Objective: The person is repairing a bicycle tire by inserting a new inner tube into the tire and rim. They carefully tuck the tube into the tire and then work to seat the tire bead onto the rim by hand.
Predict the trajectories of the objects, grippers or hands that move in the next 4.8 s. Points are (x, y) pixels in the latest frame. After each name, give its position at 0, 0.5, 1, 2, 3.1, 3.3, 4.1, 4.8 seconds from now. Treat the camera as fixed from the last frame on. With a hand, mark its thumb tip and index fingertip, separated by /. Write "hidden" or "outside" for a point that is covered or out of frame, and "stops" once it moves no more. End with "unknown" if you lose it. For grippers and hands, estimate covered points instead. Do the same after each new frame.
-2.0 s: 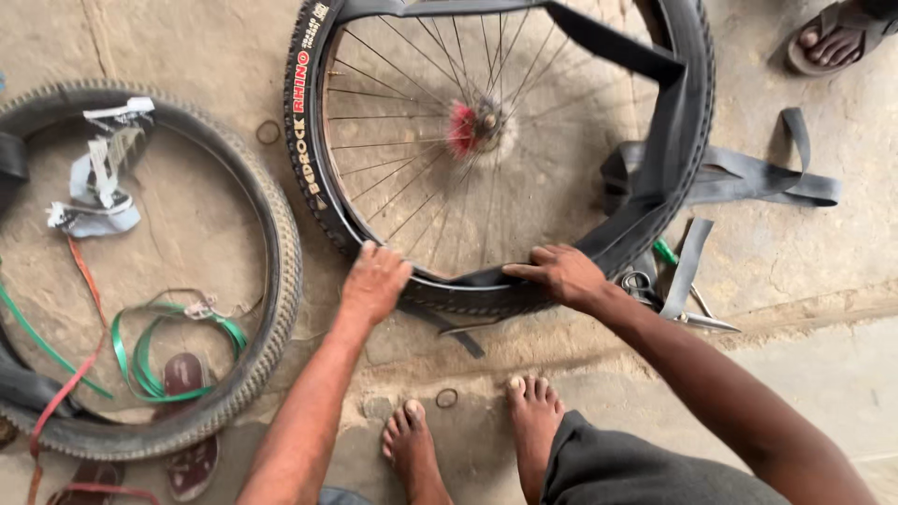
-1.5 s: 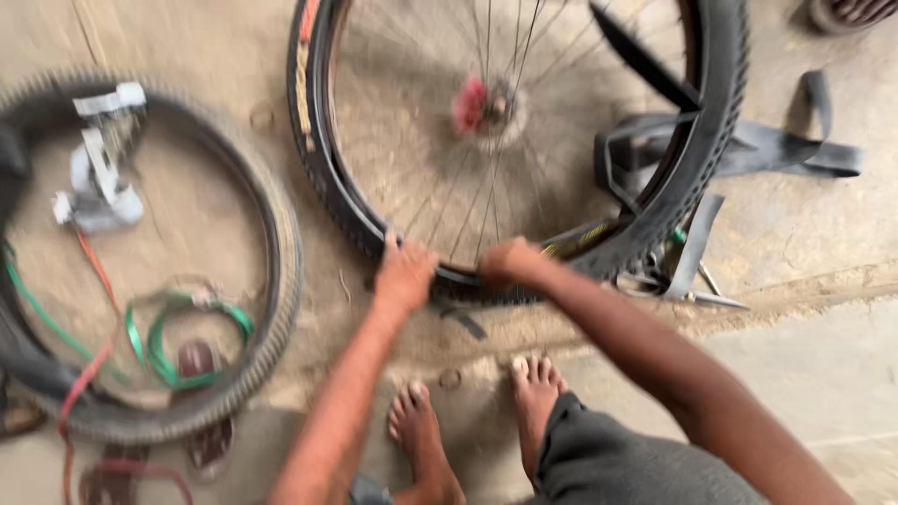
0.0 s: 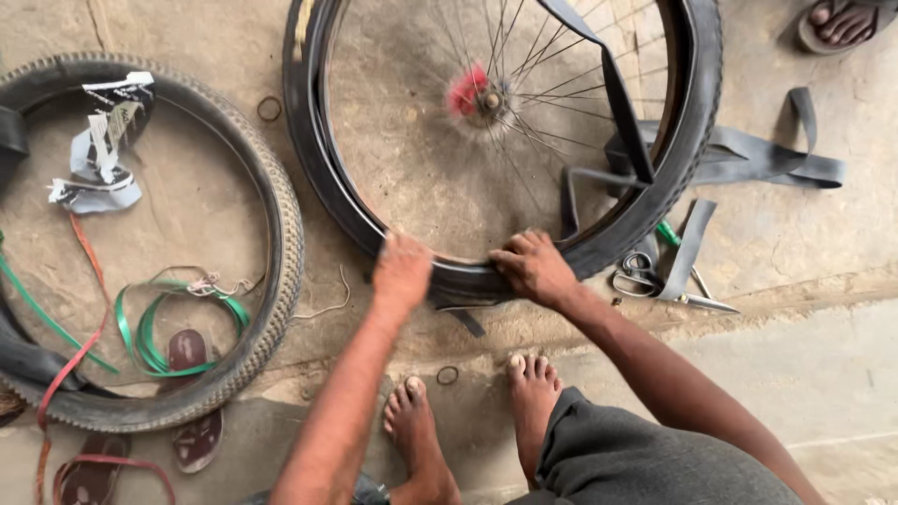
bicycle wheel with black knobby tire: (494, 101) (509, 108) (515, 110) (510, 104) (512, 103) (503, 99) stops
black rubber inner tube: (631, 137) (617, 136) (624, 148) (618, 172) (673, 113) (660, 119) (629, 113) (631, 108)
left hand: (426, 263)/(425, 248) (426, 278)/(438, 260) (462, 304)/(459, 272) (450, 300)/(454, 259) (454, 279)/(455, 269) (427, 265)/(426, 258) (423, 280)/(440, 256) (458, 286)/(461, 269)
right hand: (497, 269)/(487, 256) (474, 293)/(467, 281) (487, 275)/(482, 261) (584, 184)/(574, 180) (479, 304)/(485, 280) (495, 290)/(485, 265) (477, 285)/(468, 263) (477, 296)/(482, 278)

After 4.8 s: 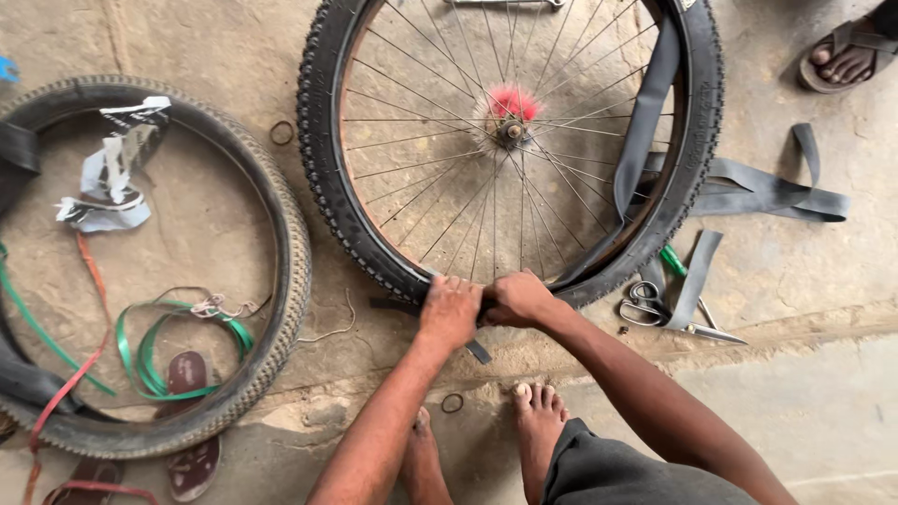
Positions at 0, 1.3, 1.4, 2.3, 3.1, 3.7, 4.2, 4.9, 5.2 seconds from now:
black rubber inner tube: (638, 140) (618, 186) (620, 183) (614, 216) (620, 244) (607, 265) (585, 276) (592, 282) (583, 284)
left hand: (465, 311)/(468, 294) (430, 297)/(443, 281) (431, 299)/(443, 284) (438, 309)/(458, 276) (460, 310)/(465, 297) (459, 311)/(467, 301) (428, 306)/(445, 286) (454, 310)/(467, 298) (436, 303)/(460, 289)
right hand: (485, 322)/(489, 303) (469, 312)/(484, 300) (468, 320)/(481, 304) (475, 308)/(485, 288) (491, 327)/(486, 306) (511, 321)/(489, 299) (480, 333)/(461, 290) (524, 322)/(504, 298) (507, 325)/(494, 299)

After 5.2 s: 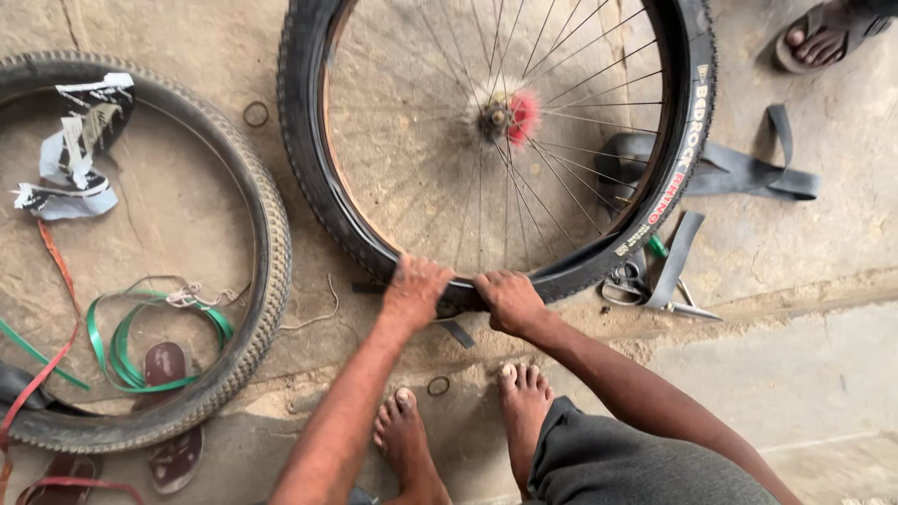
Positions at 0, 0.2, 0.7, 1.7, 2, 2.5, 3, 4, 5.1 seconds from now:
bicycle wheel with black knobby tire: (497, 116) (497, 116) (499, 116) (499, 113) (501, 107) (500, 111) (499, 104) (482, 97) (487, 72)
left hand: (422, 287)/(445, 273) (410, 293)/(432, 268) (446, 293)/(453, 282) (477, 282)/(454, 255) (400, 242)/(374, 244) (399, 244)/(374, 238) (392, 245)/(392, 246) (382, 197)/(371, 192) (361, 183)/(355, 203)
right hand: (491, 307)/(479, 282) (475, 307)/(465, 275) (492, 314)/(483, 285) (495, 242)/(491, 230) (444, 264)/(436, 249) (453, 282)/(439, 265) (408, 252)/(399, 224) (411, 227)/(390, 190) (449, 239)/(442, 223)

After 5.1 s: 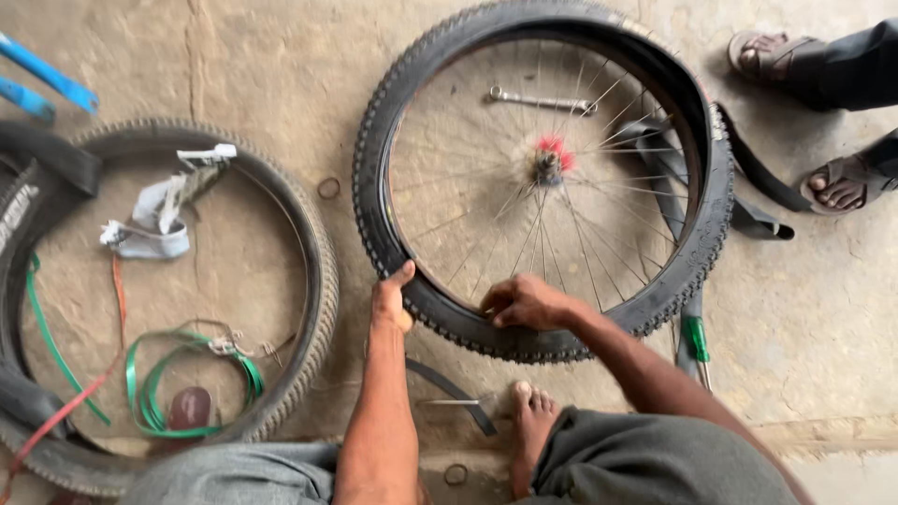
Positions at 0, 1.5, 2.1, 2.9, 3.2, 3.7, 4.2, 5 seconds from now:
left hand: (411, 255)/(398, 271) (428, 245)/(414, 242) (417, 232)/(404, 224) (404, 199)/(393, 188) (404, 187)/(388, 184) (418, 248)/(409, 245) (401, 189)/(389, 186) (395, 189)/(391, 183)
right hand: (493, 323)/(486, 306) (442, 277)/(435, 256) (449, 286)/(452, 267) (442, 294)/(442, 283) (434, 294)/(441, 290) (415, 273)/(427, 257) (463, 305)/(455, 291) (450, 290)/(447, 281)

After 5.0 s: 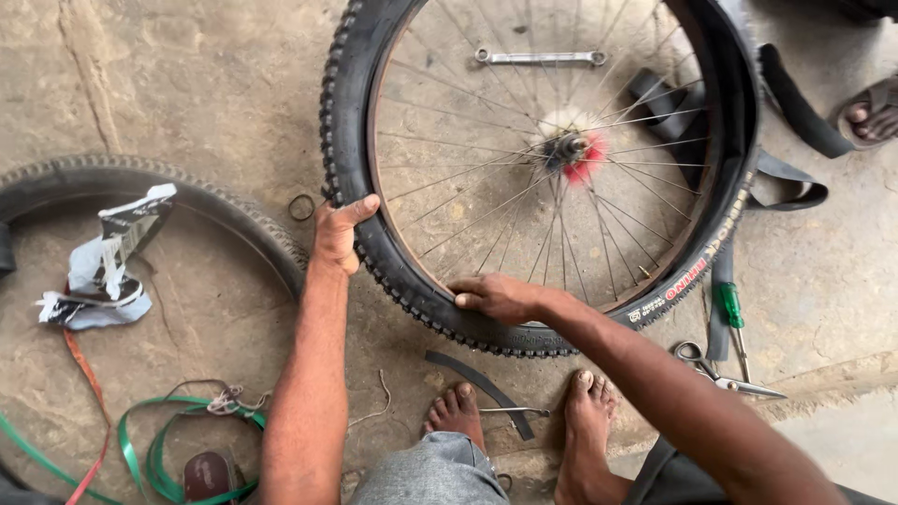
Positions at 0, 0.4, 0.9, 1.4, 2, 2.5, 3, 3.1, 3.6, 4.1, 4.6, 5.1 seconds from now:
left hand: (377, 199)/(368, 185) (371, 184)/(365, 175) (386, 218)/(352, 208) (405, 244)/(375, 230) (400, 240)/(397, 225) (409, 242)/(379, 235) (405, 246)/(391, 225) (401, 244)/(391, 226) (407, 243)/(374, 223) (412, 245)/(373, 231) (411, 244)/(388, 227) (393, 232)/(385, 221)
right hand: (458, 299)/(450, 282) (442, 309)/(456, 305) (403, 272)/(413, 246) (455, 299)/(446, 285) (418, 283)/(429, 264) (449, 302)/(440, 280) (427, 285)/(434, 241) (417, 287)/(426, 235) (431, 279)/(425, 264) (454, 315)/(433, 272) (435, 293)/(449, 268) (428, 284)/(430, 268)

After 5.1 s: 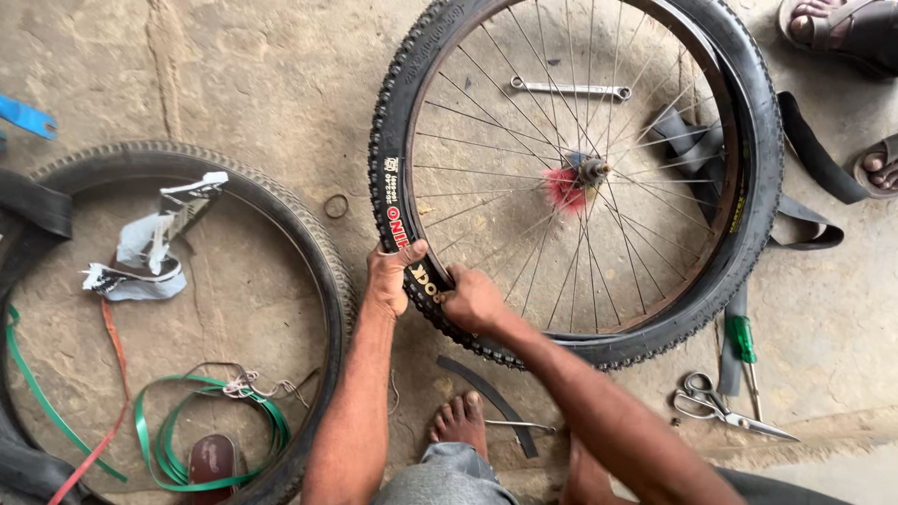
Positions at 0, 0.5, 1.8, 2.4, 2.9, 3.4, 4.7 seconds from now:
left hand: (420, 243)/(412, 233) (406, 196)/(370, 196) (421, 241)/(413, 229) (425, 219)/(383, 208) (447, 250)/(418, 233) (434, 237)/(411, 216) (417, 211)/(393, 222)
right hand: (447, 297)/(450, 282) (441, 291)/(442, 277) (455, 302)/(466, 269) (433, 278)/(439, 274) (493, 306)/(484, 286) (463, 289)/(461, 259) (540, 330)/(528, 314)

